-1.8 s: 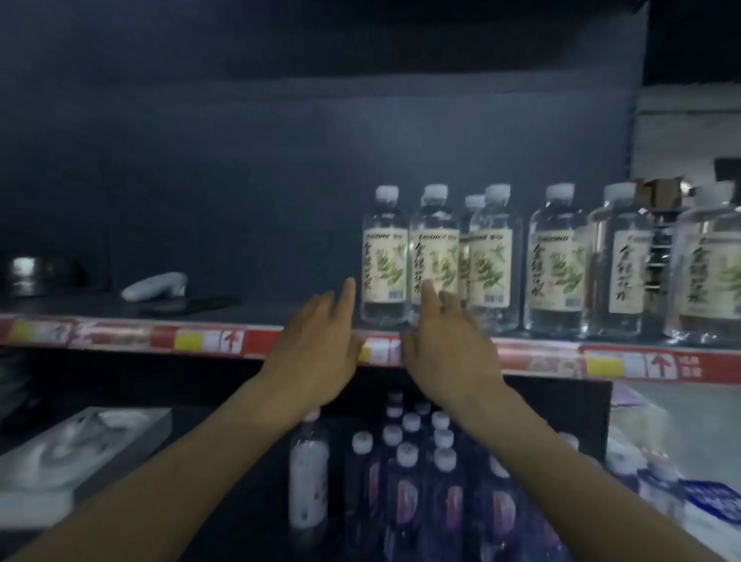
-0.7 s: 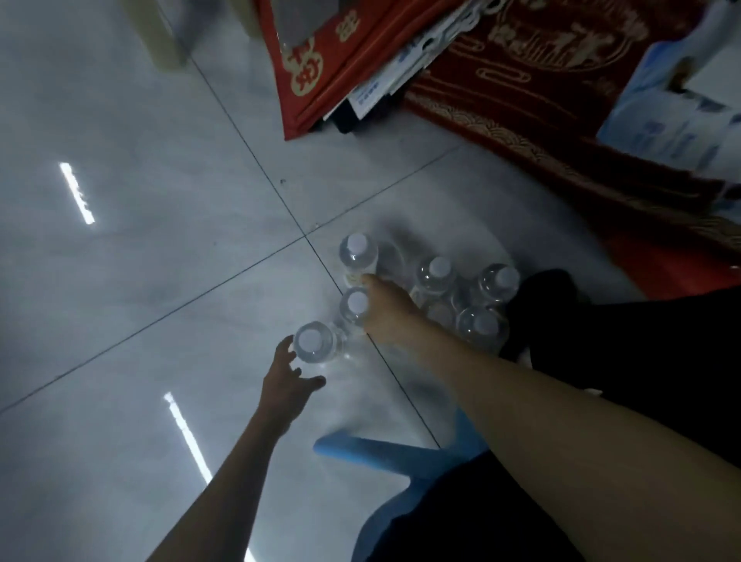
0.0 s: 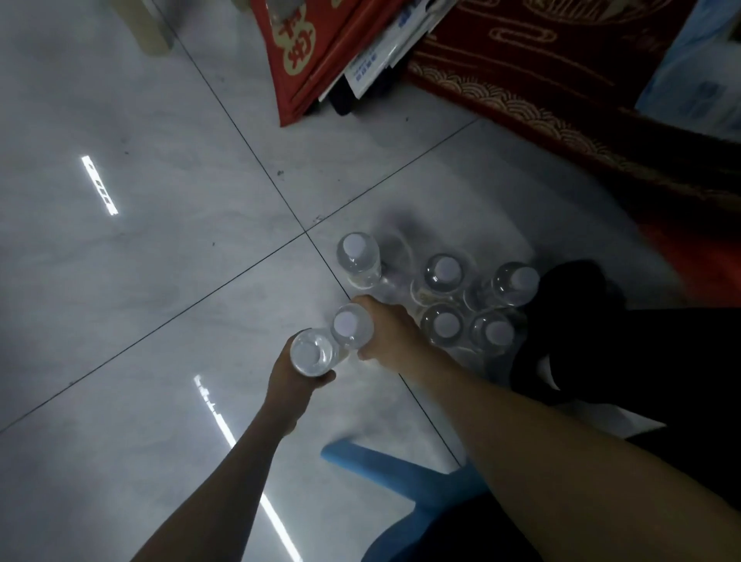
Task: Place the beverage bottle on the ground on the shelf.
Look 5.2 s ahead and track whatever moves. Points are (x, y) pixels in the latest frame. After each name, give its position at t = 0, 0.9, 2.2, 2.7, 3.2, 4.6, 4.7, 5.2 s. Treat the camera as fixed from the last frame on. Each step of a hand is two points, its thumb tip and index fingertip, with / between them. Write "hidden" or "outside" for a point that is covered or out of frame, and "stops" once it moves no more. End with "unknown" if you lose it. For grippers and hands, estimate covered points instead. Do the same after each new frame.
clear honeysuckle water bottle: (441, 326) (441, 326) (441, 326) (441, 326) (441, 326) (441, 326) (444, 326) (392, 325)

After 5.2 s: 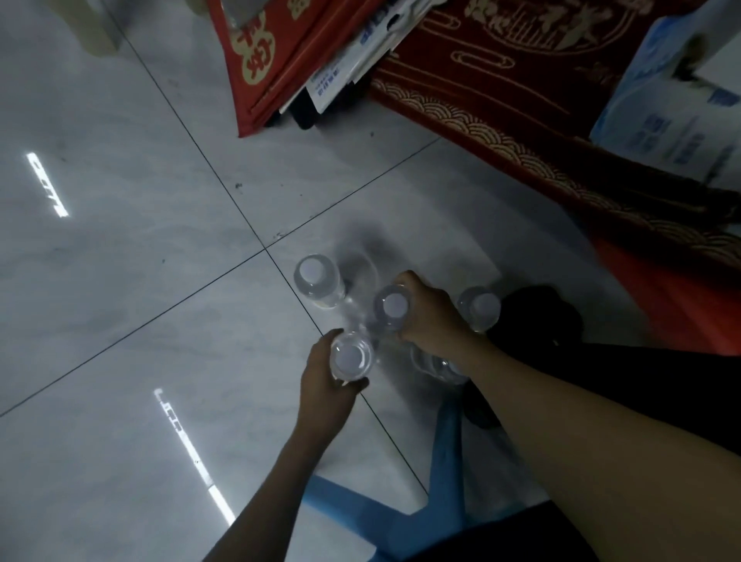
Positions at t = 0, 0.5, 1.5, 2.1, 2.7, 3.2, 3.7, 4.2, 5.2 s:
clear honeysuckle water bottle: (351, 356) (325, 357) hidden hidden hidden hidden hidden hidden hidden
clear honeysuckle water bottle: (394, 308) (369, 321) hidden hidden hidden hidden hidden hidden hidden
left hand: (368, 386)/(344, 335) (331, 375)/(315, 330) unknown
right hand: (398, 331)/(396, 291) (351, 334)/(361, 284) unknown

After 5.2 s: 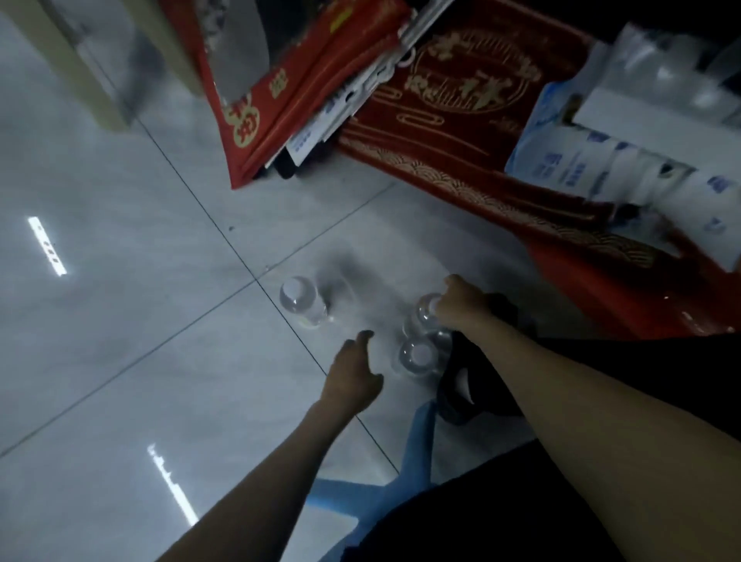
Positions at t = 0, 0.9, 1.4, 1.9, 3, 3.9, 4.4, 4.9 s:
clear honeysuckle water bottle: (418, 356) (375, 343) (403, 219) hidden hidden hidden hidden hidden
clear honeysuckle water bottle: (430, 314) (407, 320) (471, 211) hidden hidden hidden hidden hidden
left hand: (379, 380)/(371, 334) (380, 366)/(374, 345) (389, 170)/(399, 170) unknown
right hand: (439, 302)/(447, 281) (398, 338)/(405, 307) (468, 145)/(434, 172) unknown

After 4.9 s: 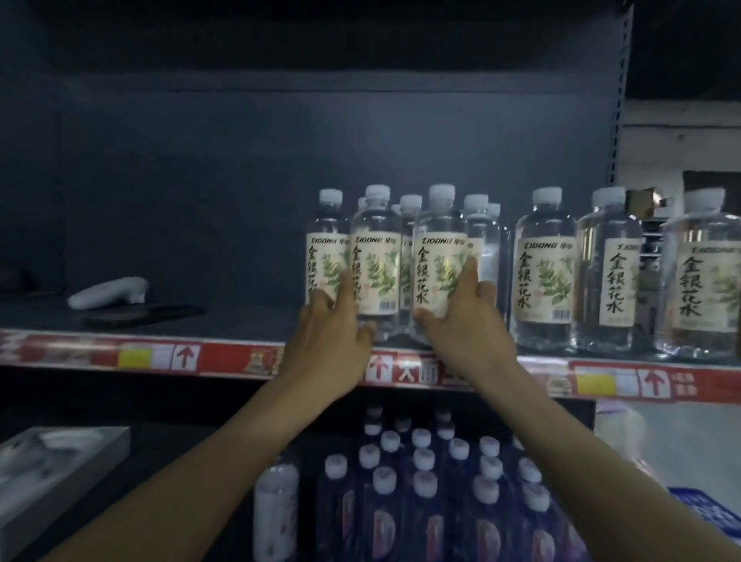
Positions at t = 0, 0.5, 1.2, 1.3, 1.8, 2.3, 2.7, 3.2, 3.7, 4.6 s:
clear honeysuckle water bottle: hidden hidden hidden hidden hidden hidden outside (365, 438) (487, 290) (507, 273)
left hand: (374, 318)/(349, 256) outside unknown
right hand: (411, 311)/(472, 251) outside unknown

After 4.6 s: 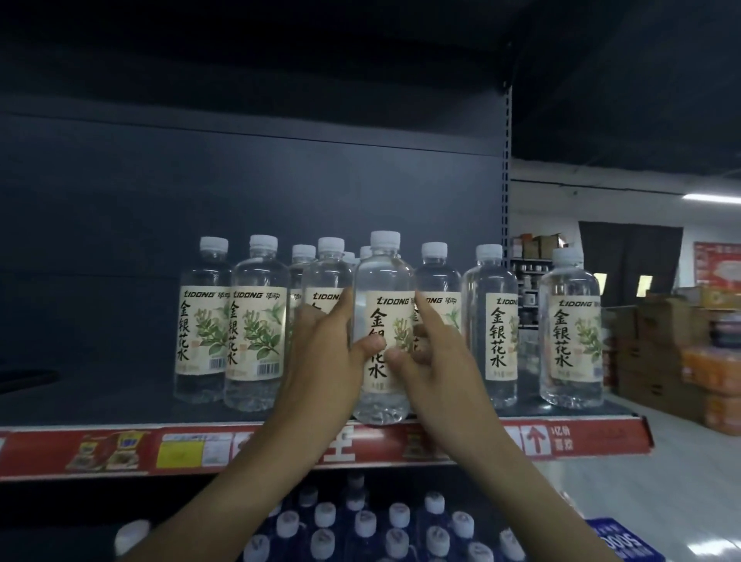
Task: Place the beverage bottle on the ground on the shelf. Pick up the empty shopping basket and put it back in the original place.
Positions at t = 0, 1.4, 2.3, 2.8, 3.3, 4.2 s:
left hand: (380, 328)/(359, 271) outside outside outside outside outside

